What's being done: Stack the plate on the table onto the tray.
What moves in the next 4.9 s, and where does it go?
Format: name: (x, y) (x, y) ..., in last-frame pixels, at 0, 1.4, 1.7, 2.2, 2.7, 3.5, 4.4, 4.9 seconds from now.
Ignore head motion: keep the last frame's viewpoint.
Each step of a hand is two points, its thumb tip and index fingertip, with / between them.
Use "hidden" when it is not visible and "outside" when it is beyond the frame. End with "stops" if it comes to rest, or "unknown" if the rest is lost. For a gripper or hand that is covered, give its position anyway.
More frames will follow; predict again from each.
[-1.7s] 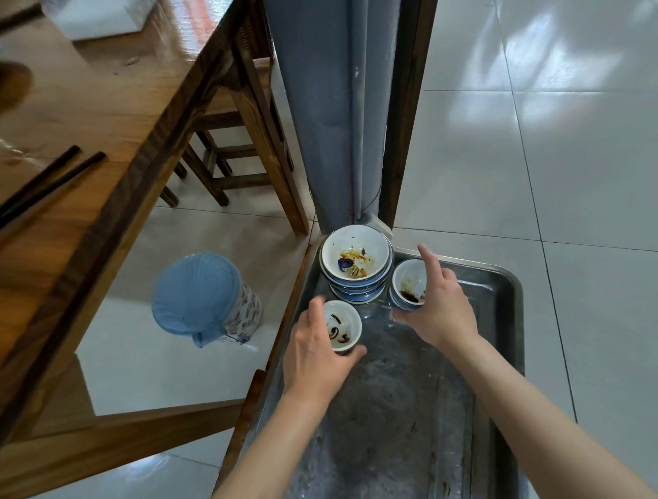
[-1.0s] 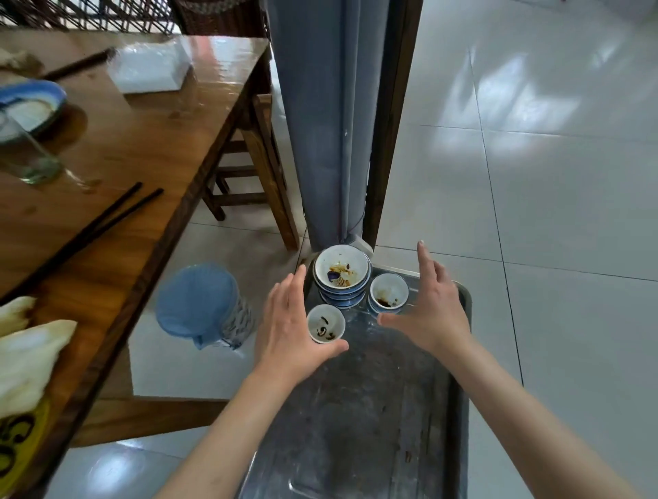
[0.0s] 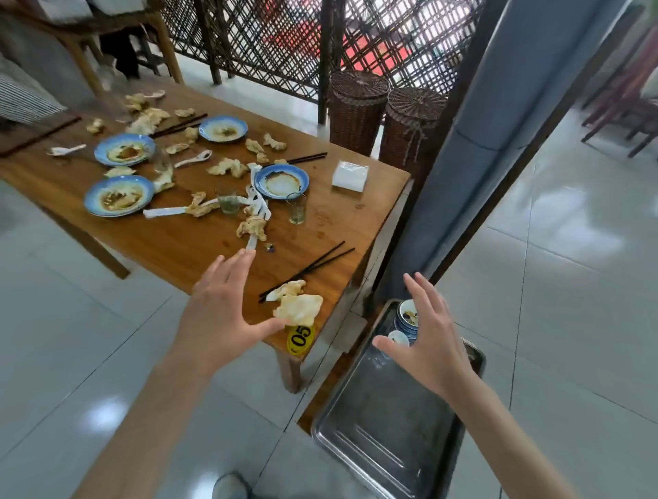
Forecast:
blue-rimmed plate with dark sauce puddle: (124, 150) (124, 150) (124, 150) (124, 150) (135, 160) (133, 155) (132, 203) (135, 206)
left hand: (288, 321)/(255, 246) (57, 156)/(42, 104) (60, 136)/(54, 93) (93, 124)/(103, 102) (116, 133)/(127, 131) (110, 129)/(120, 130) (106, 173)/(115, 173) (105, 177)/(112, 179)
right hand: (371, 335)/(403, 273) (129, 182)/(161, 137) (117, 163)/(150, 124) (103, 161)/(145, 144) (121, 172)/(159, 158) (140, 181)/(164, 173) (148, 208)/(162, 200) (147, 202)/(162, 195)

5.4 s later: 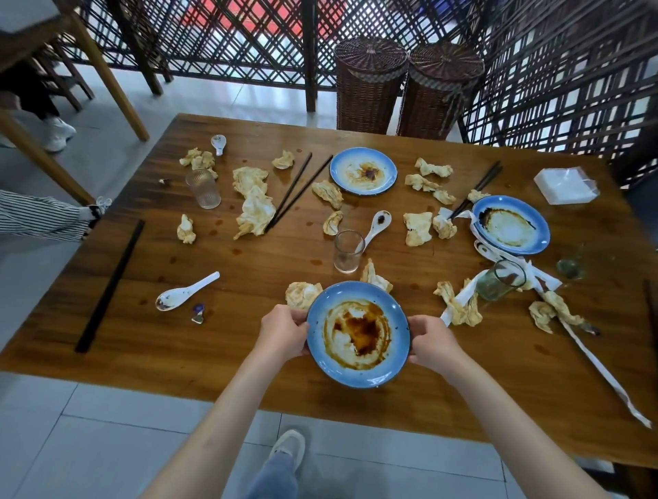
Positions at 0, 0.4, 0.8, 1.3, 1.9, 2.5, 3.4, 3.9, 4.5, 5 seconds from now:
blue-rimmed plate with dark sauce puddle: (358, 334) (373, 262) (371, 184) (363, 176) (363, 180) (363, 183) (444, 175) (509, 215) (501, 228) (499, 231)
left hand: (309, 321)/(307, 309) (318, 243)/(318, 236) (328, 160)/(326, 161) (325, 158)/(327, 159) (327, 160)/(326, 161) (330, 167)/(328, 166) (408, 153)/(405, 152) (477, 199)/(472, 197) (471, 211)/(462, 209) (466, 216)/(460, 210)
right hand: (409, 343)/(402, 318) (435, 270)/(425, 247) (418, 189)/(411, 172) (397, 178)/(395, 166) (397, 175)/(394, 170) (395, 182)/(398, 178) (484, 182)/(480, 174) (553, 217)/(547, 214) (542, 228)/(541, 230) (543, 230)/(538, 233)

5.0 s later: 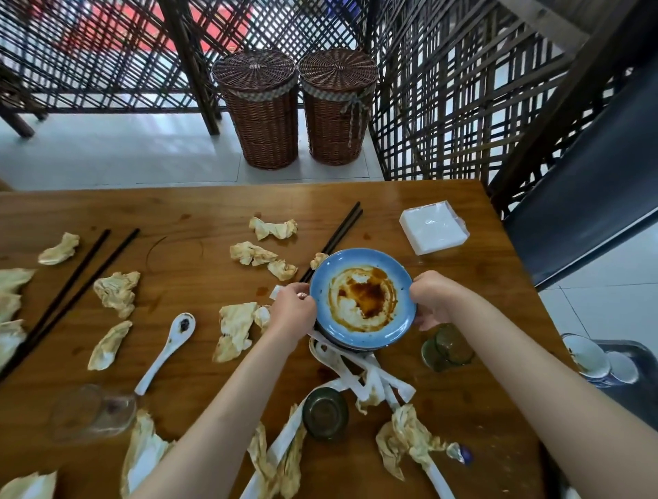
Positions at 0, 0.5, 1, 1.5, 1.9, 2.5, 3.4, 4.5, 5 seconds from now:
blue-rimmed plate with dark sauce puddle: (363, 298) (365, 289) (432, 281) outside outside outside outside (640, 430) (648, 434)
left hand: (306, 296)/(306, 284) (309, 291)/(311, 276) (355, 259)/(358, 246) (583, 341)/(611, 358) outside outside (641, 437)/(623, 418) (617, 440)/(593, 422) (641, 442)/(597, 418)
right hand: (406, 298)/(402, 301) (407, 286)/(398, 281) (484, 288)/(474, 283) outside outside outside outside (653, 424)/(643, 408) outside/(652, 390)

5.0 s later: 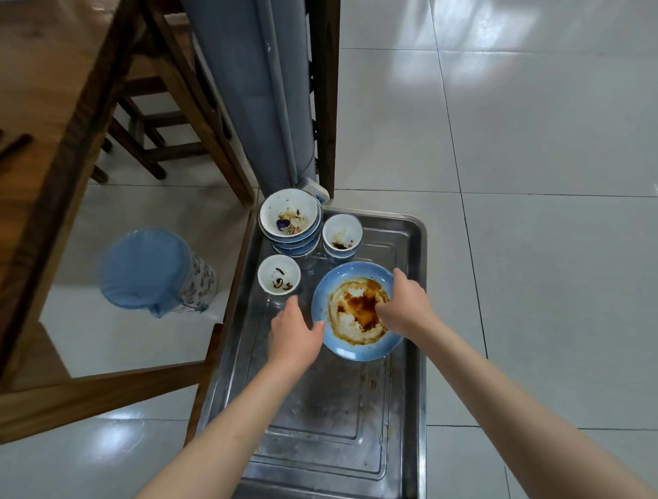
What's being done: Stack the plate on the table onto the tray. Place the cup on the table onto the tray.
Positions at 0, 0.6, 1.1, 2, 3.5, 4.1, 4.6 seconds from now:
left hand: (323, 317)/(294, 290) (207, 356)/(87, 215) unknown
right hand: (372, 304)/(392, 268) (320, 354)/(344, 204) outside outside outside outside outside

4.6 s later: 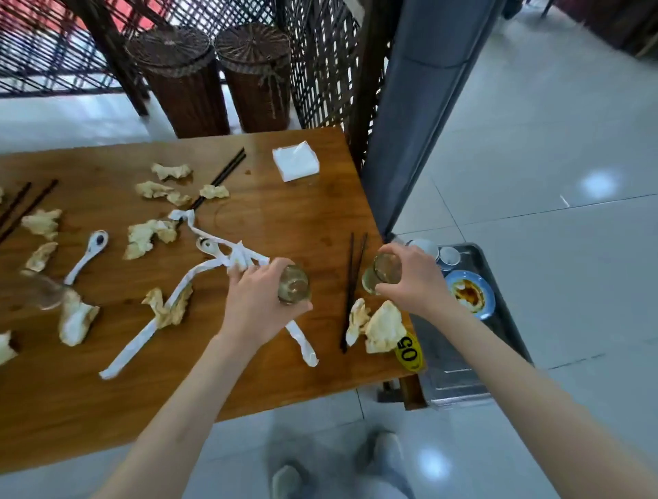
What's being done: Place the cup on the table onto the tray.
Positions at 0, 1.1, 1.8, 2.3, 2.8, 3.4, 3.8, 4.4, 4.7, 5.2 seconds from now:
green-tinted glass: (292, 284) (482, 324) (439, 330) (426, 316) (419, 308) (422, 307) (431, 307) (431, 307) (431, 307) hidden
green-tinted glass: (382, 272) (527, 322) (463, 312) (446, 304) (446, 307) (445, 308) (446, 307) (446, 307) (446, 307) hidden
left hand: (313, 299)/(292, 265) (504, 336)/(481, 309) (456, 338)/(435, 319) (438, 324)/(420, 307) (429, 318)/(413, 298) (430, 320)/(411, 293) (447, 311)/(425, 279) (427, 344)/(390, 299) (362, 357)/(316, 308) (235, 316)/(174, 267)
right hand: (376, 284)/(377, 250) (525, 331)/(519, 304) (464, 319)/(454, 297) (446, 311)/(440, 294) (446, 313)/(446, 297) (445, 319)/(443, 295) (457, 310)/(451, 271) (458, 318)/(448, 260) (432, 321)/(422, 254) (360, 290)/(348, 223)

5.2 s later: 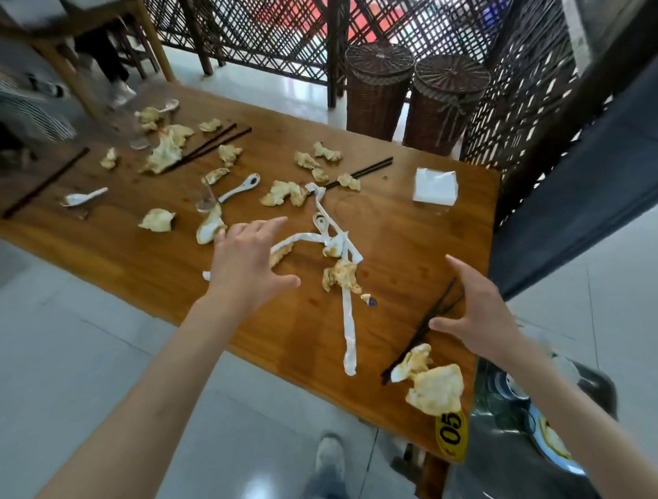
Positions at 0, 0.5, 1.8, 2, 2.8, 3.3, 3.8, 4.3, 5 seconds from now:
clear glass: (135, 134) (135, 134) (135, 134) (135, 134) (136, 129) (140, 110) (172, 131) (258, 210) (461, 285)
clear glass: (203, 198) (203, 198) (203, 198) (203, 198) (197, 192) (193, 184) (217, 209) (314, 293) (529, 368)
left hand: (304, 273)/(283, 210) (207, 205)/(184, 161) (123, 133)/(122, 105) (125, 135)/(124, 105) (134, 135)/(132, 116) (140, 113)/(134, 91) (168, 138)/(176, 117) (256, 223)/(264, 197) (472, 310)/(480, 266)
right hand: (424, 322)/(448, 253) (334, 245)/(350, 192) (174, 186)/(203, 151) (174, 190)/(199, 156) (182, 193)/(199, 175) (176, 184)/(194, 166) (197, 207)/(223, 186) (290, 290)/(324, 269) (511, 369)/(553, 344)

